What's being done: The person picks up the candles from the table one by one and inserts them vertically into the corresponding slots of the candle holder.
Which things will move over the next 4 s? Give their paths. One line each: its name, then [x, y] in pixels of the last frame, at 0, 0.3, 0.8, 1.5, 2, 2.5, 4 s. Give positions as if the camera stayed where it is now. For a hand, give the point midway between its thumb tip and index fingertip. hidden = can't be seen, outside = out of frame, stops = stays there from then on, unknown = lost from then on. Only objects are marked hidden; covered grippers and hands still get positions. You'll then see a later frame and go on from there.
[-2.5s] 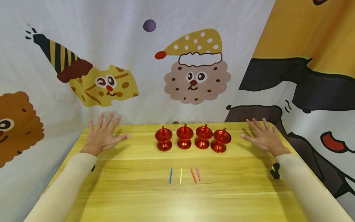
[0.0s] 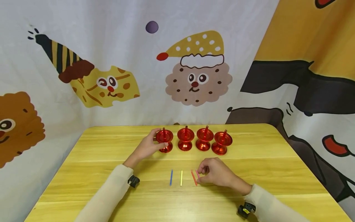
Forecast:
pink candle: [198, 176] [198, 175] [199, 175] [197, 173] [193, 163] [182, 150] [164, 127]
right hand: [199, 179] [201, 180] [202, 180] [202, 176] [196, 167] [184, 157] [163, 129]

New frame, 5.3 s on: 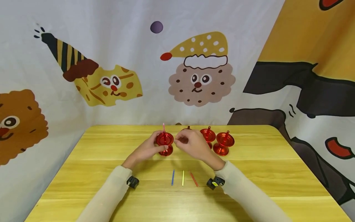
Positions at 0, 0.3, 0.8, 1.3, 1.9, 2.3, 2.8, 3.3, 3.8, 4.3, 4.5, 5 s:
red metal candle holder: [188, 129] [188, 129] [188, 129] [188, 129] [188, 129] [188, 129] [191, 139] [190, 139] [189, 142] stops
orange-red candle: [194, 179] [194, 179] [194, 179] [194, 179] [194, 179] [193, 177] [194, 176] [194, 176] [194, 176] [193, 178] [194, 177] [195, 162]
left hand: [167, 139] [165, 139] [160, 138] [156, 134] [181, 139] [186, 134] [190, 133] [189, 135] [189, 137] stops
right hand: [176, 142] [185, 153] [197, 167] [197, 174] [194, 177] [194, 180] [195, 179] [196, 181] [196, 180] [200, 180] [200, 180] [200, 167]

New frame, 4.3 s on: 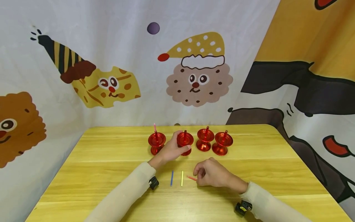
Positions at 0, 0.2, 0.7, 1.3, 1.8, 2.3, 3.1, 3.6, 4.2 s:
orange-red candle: [192, 178] [193, 177] [194, 162] [191, 143] [185, 128] stops
right hand: [199, 180] [199, 180] [199, 167] [192, 144] [186, 129] [186, 130] stops

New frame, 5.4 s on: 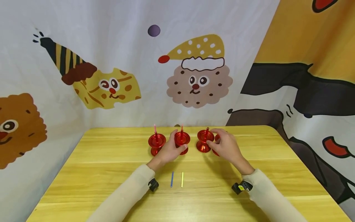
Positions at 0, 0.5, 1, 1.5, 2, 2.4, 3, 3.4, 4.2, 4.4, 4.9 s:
yellow candle: [182, 179] [182, 179] [182, 179] [182, 179] [182, 179] [183, 179] [186, 176] [187, 178] [201, 161] [207, 148] [208, 127]
left hand: [182, 137] [181, 141] [189, 149] [199, 146] [200, 144] stops
right hand: [210, 137] [207, 137] [207, 140] [207, 143] [200, 171] [185, 182] [189, 181] [194, 181] [207, 166] [209, 155] [208, 133]

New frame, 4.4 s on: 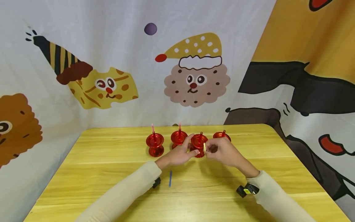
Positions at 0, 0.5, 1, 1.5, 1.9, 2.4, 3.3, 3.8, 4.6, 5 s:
yellow candle: [205, 147] [206, 127] [205, 127] [204, 127] [204, 127] [203, 127] [202, 127] [202, 124] stops
left hand: [197, 142] [197, 142] [198, 142] [197, 142] [198, 142] [197, 142] [198, 142] [196, 141] [193, 148] [177, 160]
right hand: [207, 154] [206, 132] [204, 132] [204, 132] [204, 132] [204, 132] [202, 138] [201, 135] [221, 137] [230, 137]

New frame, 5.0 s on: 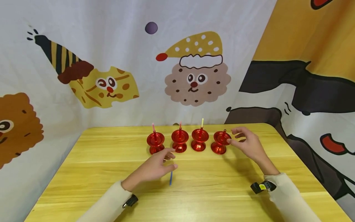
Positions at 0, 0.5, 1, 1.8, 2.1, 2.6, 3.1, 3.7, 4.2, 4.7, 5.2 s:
red metal candle holder: [221, 142] [222, 143] [221, 143] [221, 143] [220, 144] [220, 146] [218, 151] [209, 157] stops
blue candle: [171, 178] [171, 178] [174, 175] [176, 175] [177, 175] [181, 173] [190, 159] [202, 141] [207, 140] stops
left hand: [178, 159] [173, 182] [171, 180] [171, 176] [171, 177] [177, 177] [189, 164] [204, 145] [209, 143] stops
right hand: [231, 136] [224, 138] [224, 138] [222, 140] [222, 140] [222, 142] [218, 147] [209, 154] [204, 154] stops

